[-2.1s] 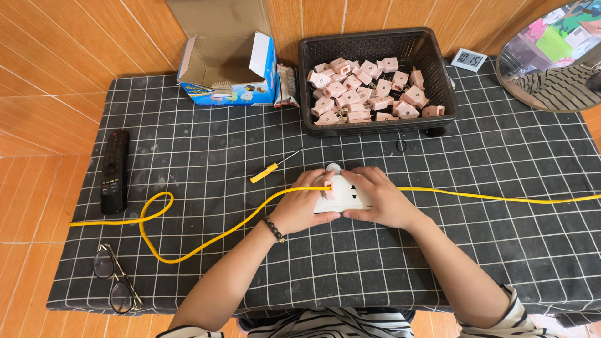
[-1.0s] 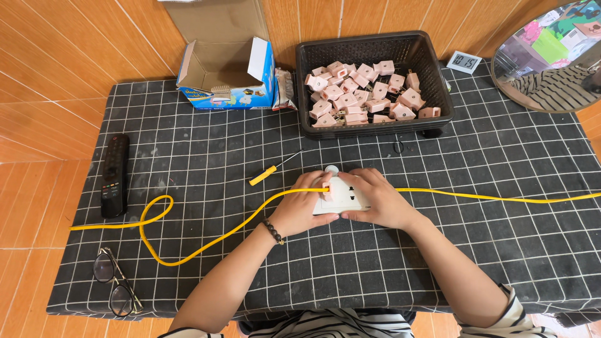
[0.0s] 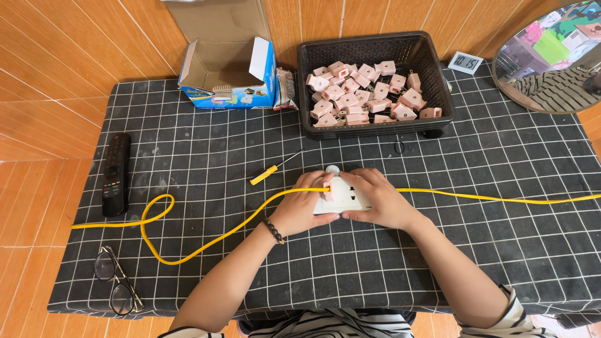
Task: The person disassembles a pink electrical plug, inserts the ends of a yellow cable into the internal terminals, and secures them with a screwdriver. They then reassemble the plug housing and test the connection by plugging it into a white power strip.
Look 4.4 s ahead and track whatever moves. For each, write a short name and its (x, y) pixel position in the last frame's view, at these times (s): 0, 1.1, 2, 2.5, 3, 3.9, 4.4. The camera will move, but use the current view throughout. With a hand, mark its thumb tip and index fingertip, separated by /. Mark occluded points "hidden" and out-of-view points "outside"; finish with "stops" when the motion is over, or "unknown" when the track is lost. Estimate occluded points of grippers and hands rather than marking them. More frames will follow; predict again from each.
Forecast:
pink plug with yellow cable: (327, 192) (327, 192) (327, 192) (327, 192) (327, 192) (328, 189) (356, 189)
left hand: (337, 217)/(334, 171) (336, 216)/(332, 169) (337, 216)/(333, 169) (336, 215)/(332, 168) (336, 215)/(331, 168) (337, 193)/(338, 177) (365, 194)/(362, 182)
right hand: (344, 218)/(341, 174) (344, 218)/(343, 170) (344, 218)/(343, 172) (344, 218)/(345, 168) (345, 218)/(344, 169) (344, 217)/(340, 176) (348, 218)/(357, 157)

